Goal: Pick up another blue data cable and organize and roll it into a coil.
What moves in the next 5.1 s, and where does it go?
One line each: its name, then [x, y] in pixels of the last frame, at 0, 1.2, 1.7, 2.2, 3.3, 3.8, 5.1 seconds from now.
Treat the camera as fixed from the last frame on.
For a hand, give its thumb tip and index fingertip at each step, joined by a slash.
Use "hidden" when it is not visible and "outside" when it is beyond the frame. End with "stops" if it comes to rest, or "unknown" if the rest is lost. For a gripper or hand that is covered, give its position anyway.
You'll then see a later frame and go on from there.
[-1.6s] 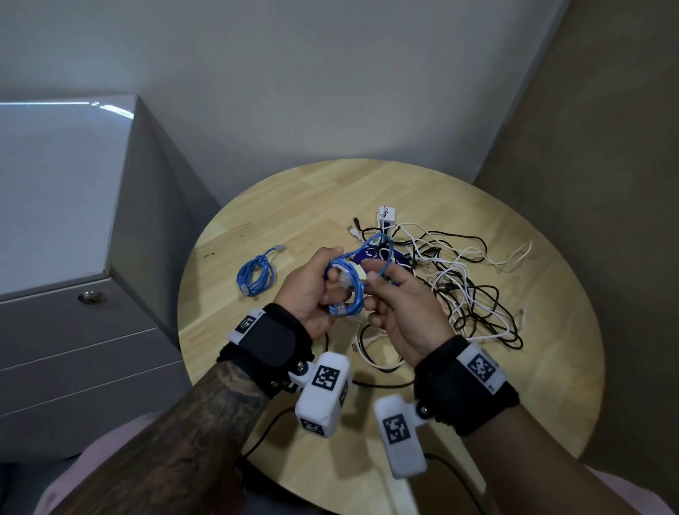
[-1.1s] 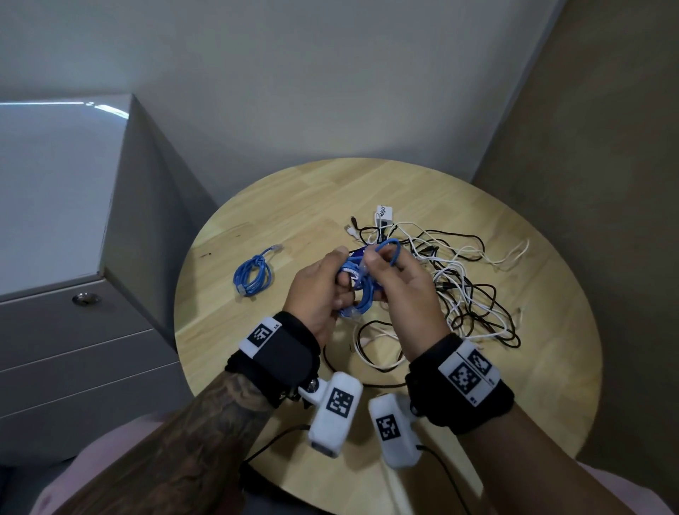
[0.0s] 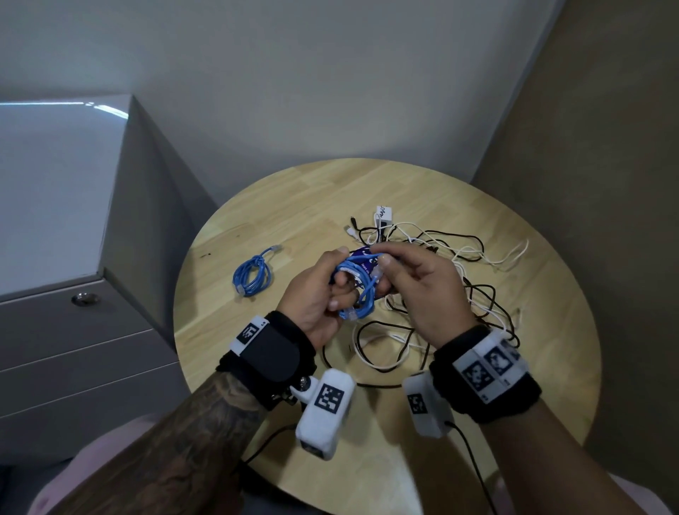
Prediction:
blue network cable: [361, 285] [368, 305] [363, 296] [345, 272] [341, 274] [348, 272] [348, 273]
left hand: [345, 251]/[337, 280] [356, 276]/[354, 297] [372, 281]/[380, 288] [344, 247]/[356, 256] [350, 254]/[362, 263] [345, 247]/[354, 256] [366, 274]/[366, 259]
right hand: [384, 260]/[372, 251] [457, 216]/[473, 201] [461, 213]/[474, 201] [381, 272]/[377, 273] [346, 284]/[341, 261] [359, 264]/[358, 257] [381, 256]/[368, 274]

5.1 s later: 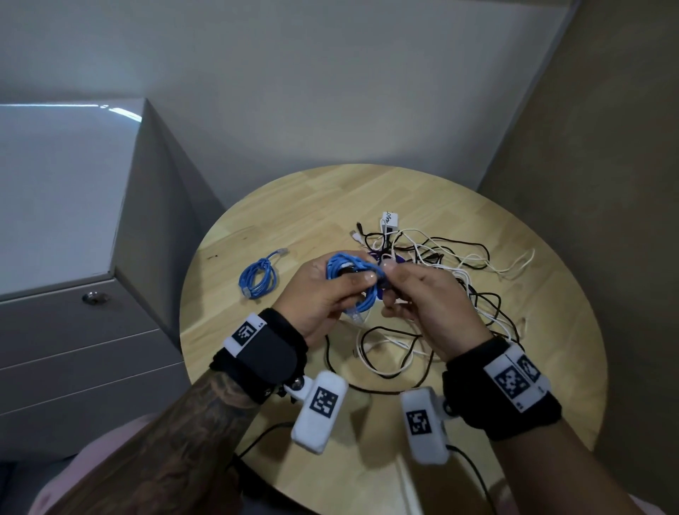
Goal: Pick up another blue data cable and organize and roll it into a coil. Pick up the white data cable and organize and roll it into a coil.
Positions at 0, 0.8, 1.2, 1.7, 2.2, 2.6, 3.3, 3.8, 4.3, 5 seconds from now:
blue network cable: [355, 278] [388, 298] [368, 278] [364, 284] [356, 283] [306, 310] [256, 272] stops
white USB cable: [385, 351] [385, 351] [385, 351] [385, 351] [385, 351] [385, 351] [385, 351] [385, 351] [390, 349] [385, 263]
left hand: [372, 279]/[372, 265] [376, 282]/[379, 287] [351, 261]/[348, 264] [356, 267]/[366, 265] [352, 267]/[353, 267] [299, 284]/[302, 292] [242, 248]/[229, 253] [362, 286]/[369, 281] [370, 334]/[368, 332] [334, 254]/[332, 257]
right hand: [389, 262]/[375, 280] [441, 235]/[428, 246] [420, 256]/[420, 251] [388, 269]/[362, 275] [369, 281]/[389, 305] [325, 335]/[341, 340] [381, 311]/[387, 315] [388, 321]/[387, 324] [399, 313]/[408, 338] [441, 262]/[435, 266]

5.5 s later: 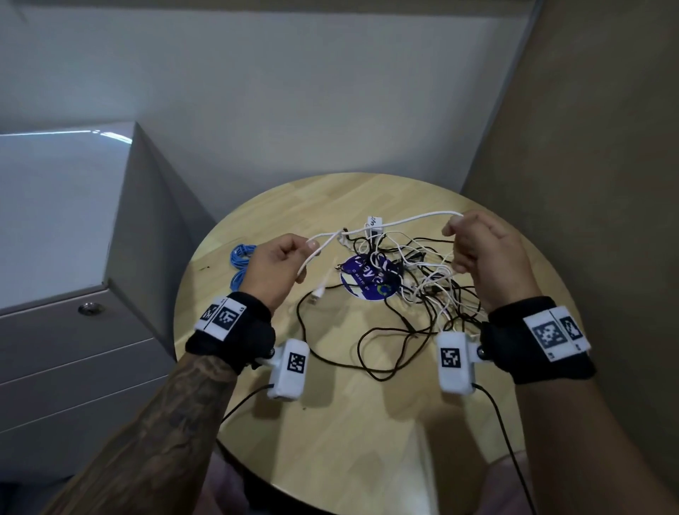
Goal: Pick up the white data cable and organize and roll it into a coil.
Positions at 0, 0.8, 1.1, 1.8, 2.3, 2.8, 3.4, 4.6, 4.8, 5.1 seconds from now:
white USB cable: [366, 228] [320, 228] [336, 275] [380, 218] [357, 251] [326, 279] [362, 260] [322, 275] [349, 278] [327, 272]
left hand: [314, 243]/[317, 254] [313, 216]/[332, 223] [338, 239]/[341, 242] [342, 259]/[335, 286] [291, 232]/[296, 233] [310, 248]/[325, 249] [324, 261]/[316, 272] [322, 251]/[334, 248] [350, 268]/[363, 268] [320, 252]/[329, 244]
right hand: [456, 218]/[451, 235] [425, 239]/[428, 241] [344, 278]/[349, 280] [429, 221]/[422, 230] [401, 272]/[400, 284] [360, 276]/[361, 298] [416, 240]/[407, 271] [342, 307]/[343, 322] [363, 280]/[355, 296] [357, 300]/[348, 308]

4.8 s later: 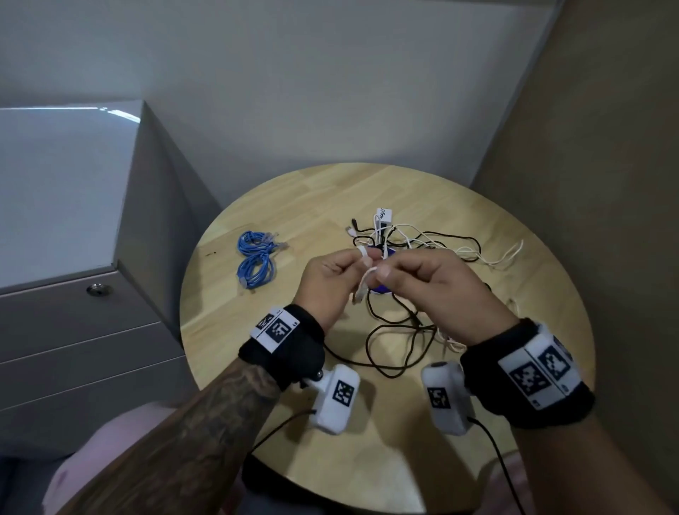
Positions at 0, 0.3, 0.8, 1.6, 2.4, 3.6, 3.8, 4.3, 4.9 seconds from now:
white USB cable: [366, 270] [342, 262] [344, 260] [337, 263] [371, 280] [293, 245] [307, 253] [369, 280] [371, 279]
left hand: [363, 259]/[375, 260] [333, 241]/[342, 234] [334, 238]/[343, 229] [327, 243]/[340, 233] [371, 277]/[381, 287] [267, 217]/[274, 208] [292, 222]/[309, 224] [361, 254]/[350, 282] [366, 254]/[364, 245]
right hand: [378, 272]/[369, 287] [372, 292]/[362, 300] [373, 281]/[358, 288] [344, 311]/[336, 317] [391, 260]/[382, 257] [355, 301]/[346, 317] [342, 311]/[352, 328] [369, 287]/[358, 274] [379, 287]/[382, 287]

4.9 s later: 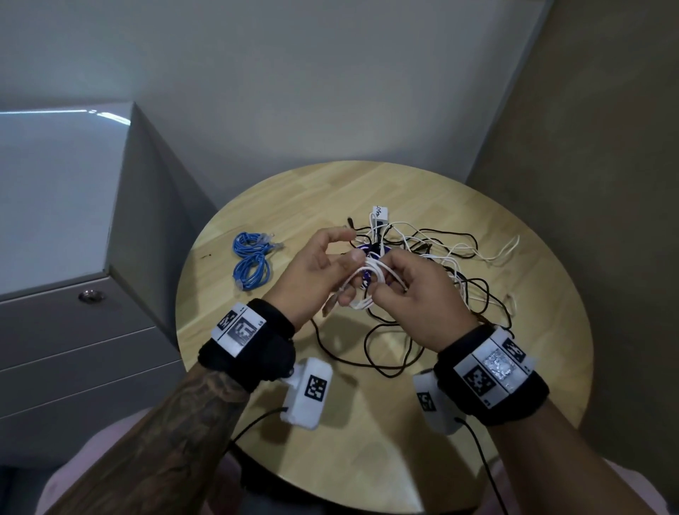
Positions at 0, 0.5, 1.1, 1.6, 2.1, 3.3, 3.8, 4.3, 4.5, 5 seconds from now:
white USB cable: [367, 279] [360, 290] [354, 289] [361, 285] [362, 290] [363, 294] [356, 277] [215, 264] [216, 266] [226, 260]
white data cable: [450, 276] [450, 276] [450, 276] [450, 276] [450, 276] [450, 276] [450, 276] [450, 276] [450, 276] [430, 275]
left hand: [361, 254]/[359, 245] [351, 269]/[359, 279] [354, 271]/[351, 269] [351, 264]/[354, 267] [358, 268]/[358, 271] [368, 281]/[369, 285] [347, 271]/[360, 274] [210, 246]/[198, 245] [201, 257]/[202, 255] [223, 226]/[214, 222]
right hand: [375, 287]/[379, 287] [391, 268]/[380, 267] [364, 283]/[357, 258] [362, 266]/[362, 260] [368, 267]/[368, 267] [385, 252]/[385, 258] [363, 277]/[363, 275] [351, 311]/[354, 308] [361, 322]/[367, 324] [425, 254]/[421, 254]

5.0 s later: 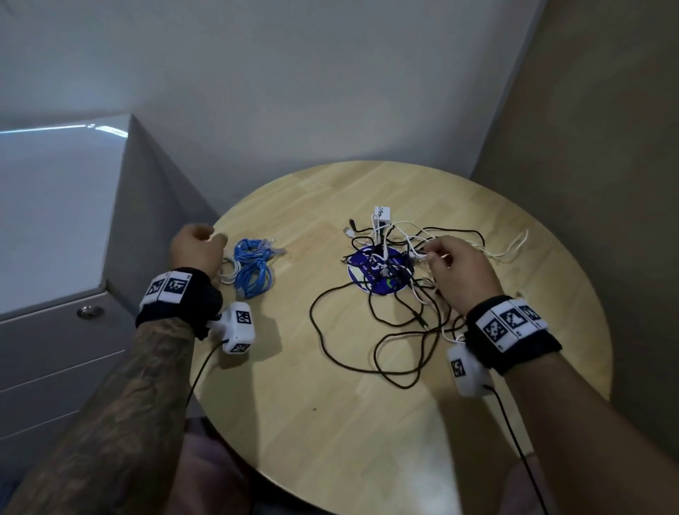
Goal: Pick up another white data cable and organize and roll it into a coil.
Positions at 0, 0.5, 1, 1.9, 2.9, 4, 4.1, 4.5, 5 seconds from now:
white data cable: [433, 278] [437, 262] [440, 258] [419, 256] [408, 243] [414, 235] [417, 232] [451, 198] [401, 226]
tangled black cable: [405, 327] [406, 324] [406, 321] [404, 304] [389, 324] [404, 329] stops
left hand: [223, 234]/[214, 230] [387, 270]/[392, 250] [385, 290]/[377, 263] [388, 238]/[398, 250] [387, 238]/[396, 234] [406, 254]/[420, 252] [403, 248]/[418, 247] [403, 278]/[410, 271] [436, 296]/[428, 256]
right hand: [429, 254]/[425, 254] [404, 303]/[405, 290] [436, 247]/[437, 256] [402, 263]/[409, 273] [399, 242]/[404, 248] [413, 238]/[409, 216] [413, 235]/[405, 214] [445, 186]/[453, 203] [395, 198]/[399, 220]

